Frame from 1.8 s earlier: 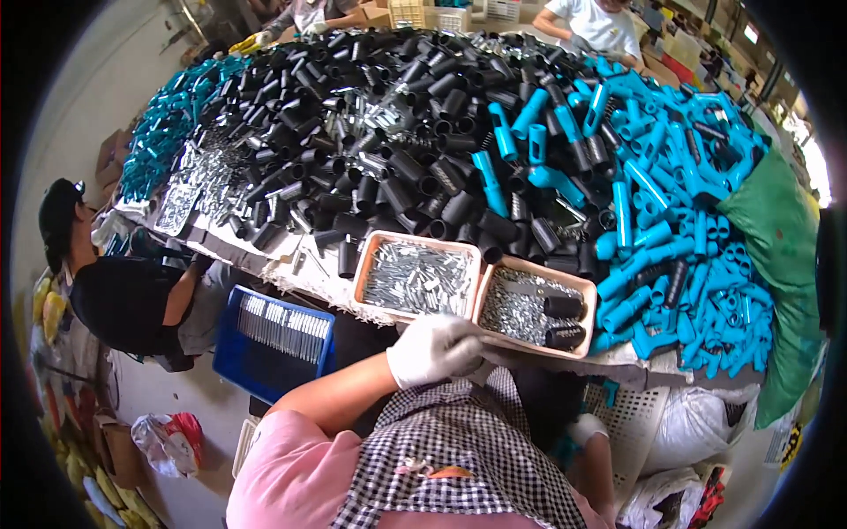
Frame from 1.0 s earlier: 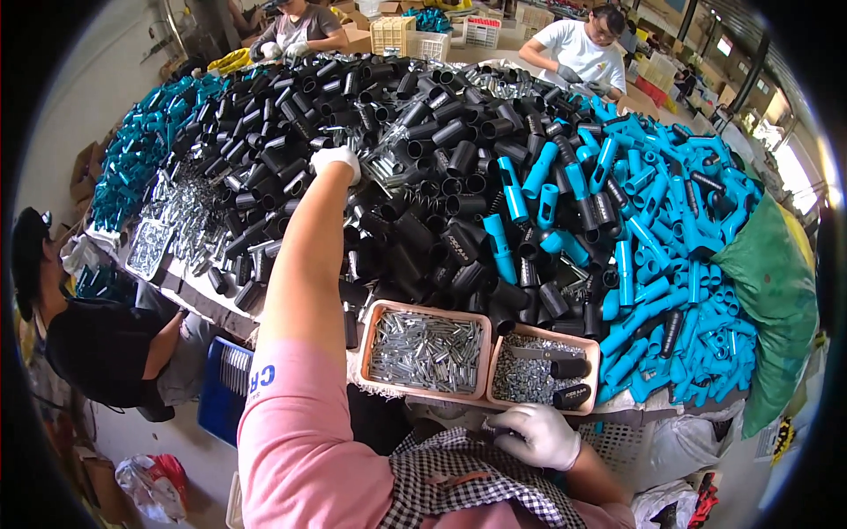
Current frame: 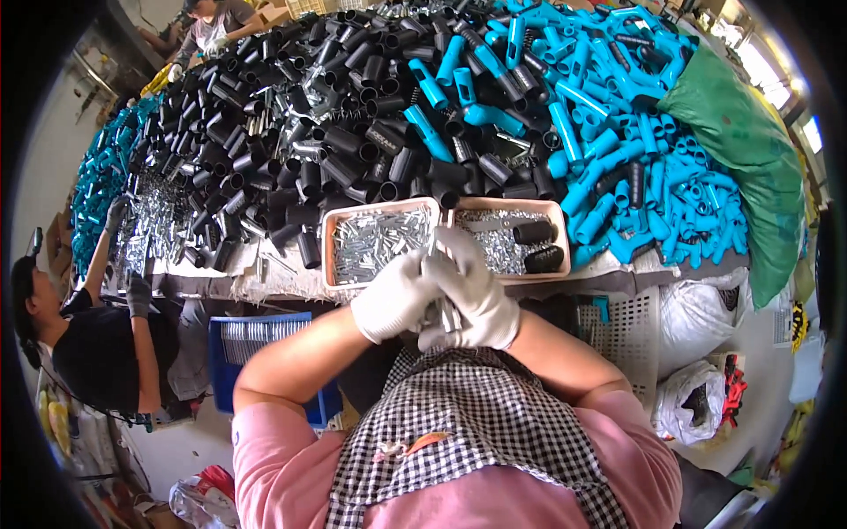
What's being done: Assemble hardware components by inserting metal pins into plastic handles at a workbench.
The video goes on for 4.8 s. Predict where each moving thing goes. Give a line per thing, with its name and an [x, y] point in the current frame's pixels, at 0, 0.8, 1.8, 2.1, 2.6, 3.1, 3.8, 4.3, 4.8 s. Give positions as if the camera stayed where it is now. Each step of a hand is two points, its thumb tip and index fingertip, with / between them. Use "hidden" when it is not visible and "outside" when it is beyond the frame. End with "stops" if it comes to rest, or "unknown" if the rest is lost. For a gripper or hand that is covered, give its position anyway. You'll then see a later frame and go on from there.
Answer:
slotted steel tube: [446, 307] [457, 325] [430, 347] [438, 355] [399, 364] [408, 353] [396, 343] [404, 347] [415, 346]
left hand: [446, 279]/[444, 279] [455, 346]/[462, 261] [422, 380]/[418, 337] [432, 380]/[429, 345] [391, 382]/[386, 354] [280, 331]/[278, 335] [282, 255]/[263, 256] [275, 259]/[266, 253] [287, 348]/[287, 351]
right hand: [424, 353]/[428, 258] [450, 356]/[442, 325] [465, 351]/[462, 343] [436, 371]/[412, 332] [411, 374]/[403, 354] [415, 366]/[411, 346] [404, 363]/[401, 339] [412, 369]/[407, 344] [425, 368]/[414, 343]

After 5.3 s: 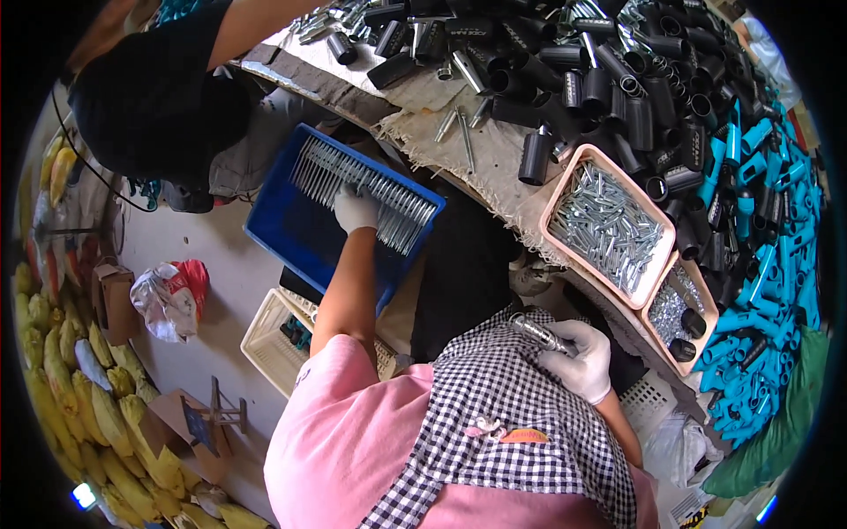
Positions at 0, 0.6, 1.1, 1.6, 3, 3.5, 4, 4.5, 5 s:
slotted steel tube: [544, 336] [536, 331] [576, 352] [596, 361] [635, 379] [649, 384] [648, 375] [620, 374] [605, 391]
long steel plunger rod: hidden hidden [518, 281] [573, 325] hidden hidden hidden hidden hidden
teal slotted plastic sleeve: [758, 284] [758, 284] [758, 284] [758, 284] [758, 284] [744, 269] [722, 248] [591, 313] [573, 363]
left hand: [366, 187]/[356, 188] [351, 187]/[347, 188] [507, 261]/[504, 250] [566, 300]/[577, 306] [654, 347]/[649, 339] [752, 256]/[756, 257] [734, 251]/[748, 184] [590, 299]/[605, 281] [599, 364]/[580, 348]
right hand: [542, 358]/[547, 331] [542, 354]/[552, 328] [574, 368]/[590, 352] [593, 375]/[610, 369] [621, 392]/[639, 378] [639, 395]/[649, 379] [636, 390]/[647, 381] [616, 390]/[630, 371] [580, 399]/[597, 373]

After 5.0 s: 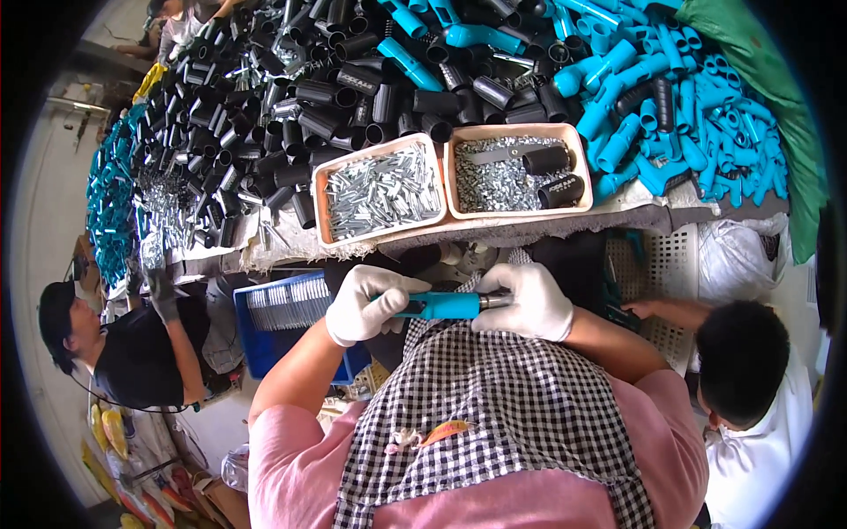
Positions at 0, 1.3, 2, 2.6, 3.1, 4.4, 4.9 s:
slotted steel tube: [490, 302] [528, 269] [527, 287] hidden hidden [551, 274] [546, 283]
teal slotted plastic sleeve: [430, 305] [456, 250] [477, 283] [481, 305] [483, 299] [499, 251] [501, 258]
left hand: [407, 294]/[422, 291] [400, 192]/[390, 194] [453, 272]/[445, 263] [462, 282]/[456, 276] [469, 295]/[463, 294] [479, 188]/[470, 183] [494, 267]/[486, 245]
right hand: [476, 326]/[480, 293] [513, 282]/[512, 262] [506, 307]/[508, 282] [474, 328]/[477, 291] [475, 318]/[485, 293] [531, 285]/[533, 247] [521, 286]/[524, 250]

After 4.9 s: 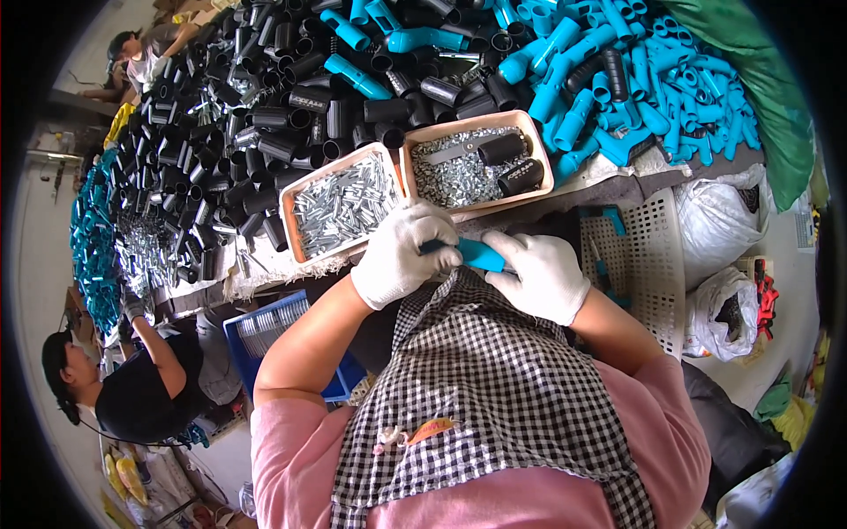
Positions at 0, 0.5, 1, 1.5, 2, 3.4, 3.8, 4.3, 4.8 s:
slotted steel tube: [519, 270] [515, 280] [529, 283] [545, 286] [527, 293] [560, 297] [536, 315] [449, 323] hidden
teal slotted plastic sleeve: [470, 253] [472, 282] [507, 224] [498, 217] [479, 235] [550, 219] [508, 241] [417, 270] [382, 294]
black ribbed grip sleeve: [520, 177] [520, 177] [520, 177] [520, 177] [520, 177] hidden [463, 158] [399, 237] [372, 262]
left hand: [463, 262]/[452, 242] [441, 305]/[452, 266] [460, 211]/[483, 184] [444, 191]/[447, 183] [470, 242]/[480, 229] [539, 139]/[525, 147] [453, 146]/[455, 125] [361, 215]/[397, 196] [383, 273]/[405, 270]
right hand: [494, 277]/[492, 241] [498, 303]/[483, 269] [528, 268]/[512, 212] [528, 238]/[504, 215] [505, 244]/[475, 231] [569, 253]/[546, 219] [544, 267]/[499, 244] [431, 289]/[416, 299] [392, 200]/[404, 191]

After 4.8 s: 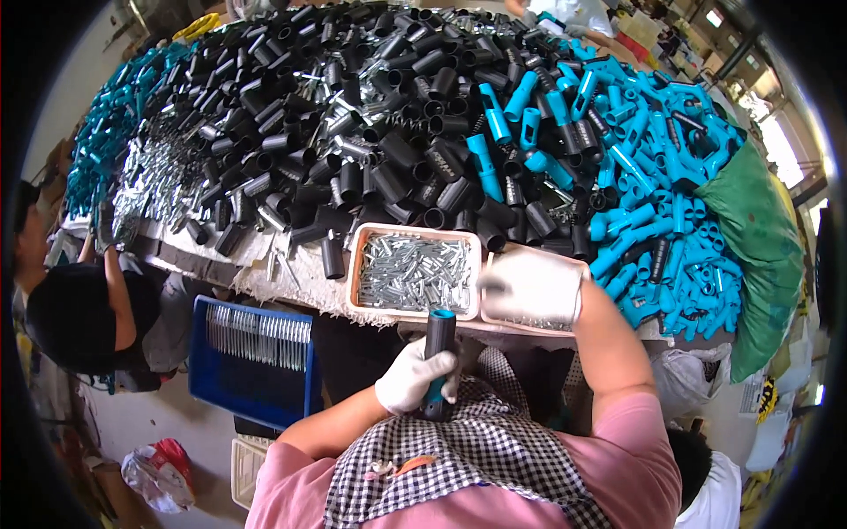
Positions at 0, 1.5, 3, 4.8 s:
teal slotted plastic sleeve: [437, 370] [461, 311] hidden hidden
black ribbed grip sleeve: [439, 339] [451, 322] [433, 361] [455, 383]
teal pistol-grip handle: hidden hidden [528, 358] [481, 374]
left hand: [454, 355]/[461, 356] [466, 343]/[448, 324] [408, 366]/[409, 347] [426, 373]/[424, 358]
right hand: [489, 299]/[492, 292] [651, 250]/[649, 228] [524, 376]/[506, 349] [561, 354]/[537, 321]

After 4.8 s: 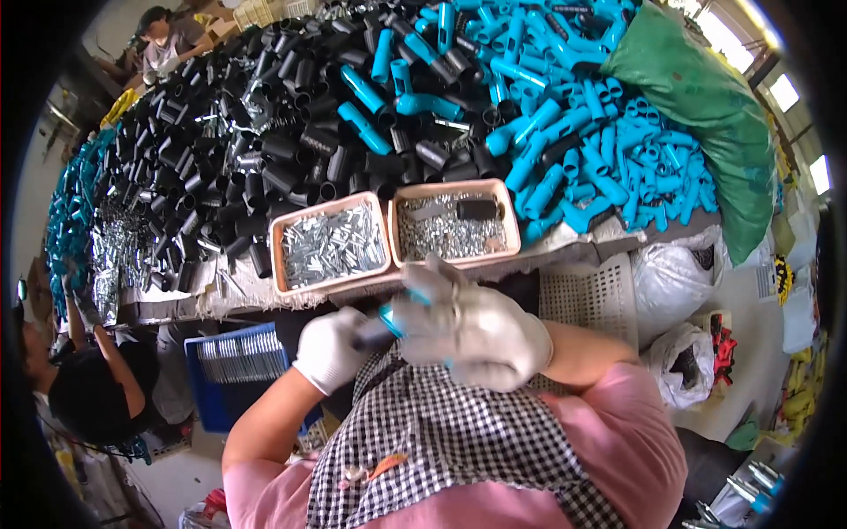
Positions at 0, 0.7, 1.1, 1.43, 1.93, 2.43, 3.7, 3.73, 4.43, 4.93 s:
slotted steel tube: hidden hidden [300, 175] [329, 208] [364, 226] [404, 274] [427, 313] [428, 316] [424, 322] [420, 324]
teal slotted plastic sleeve: hidden hidden [323, 211] [333, 252] [362, 266] [382, 297] [398, 326] [399, 329] hidden hidden
black ribbed grip sleeve: [372, 333] [391, 328] [347, 248] [338, 289] hidden hidden hidden hidden hidden hidden
teal pistol-grip handle: [401, 317] [438, 324] [385, 302] [355, 319] [370, 328] [356, 348] [353, 382] [354, 384] [302, 361] [302, 367]
black ribbed grip sleeve: hidden [485, 156] [485, 156] [485, 156] [442, 171] [491, 231] stops
left hand: [364, 335]/[357, 321] [378, 338]/[379, 318] [299, 210]/[321, 196] [331, 238]/[344, 234] [370, 254]/[378, 257] [400, 302]/[405, 288] [418, 334]/[424, 332] [418, 336]/[425, 336] [418, 345]/[405, 321] [417, 347]/[401, 325]
right hand: [458, 269]/[419, 244] [446, 346]/[418, 299] [418, 320]/[384, 261] [511, 155]/[516, 159] [469, 146]/[468, 147] [478, 152]/[475, 145] [464, 304]/[451, 294] [464, 312]/[451, 303] [454, 322]/[463, 312] [453, 326]/[456, 301]

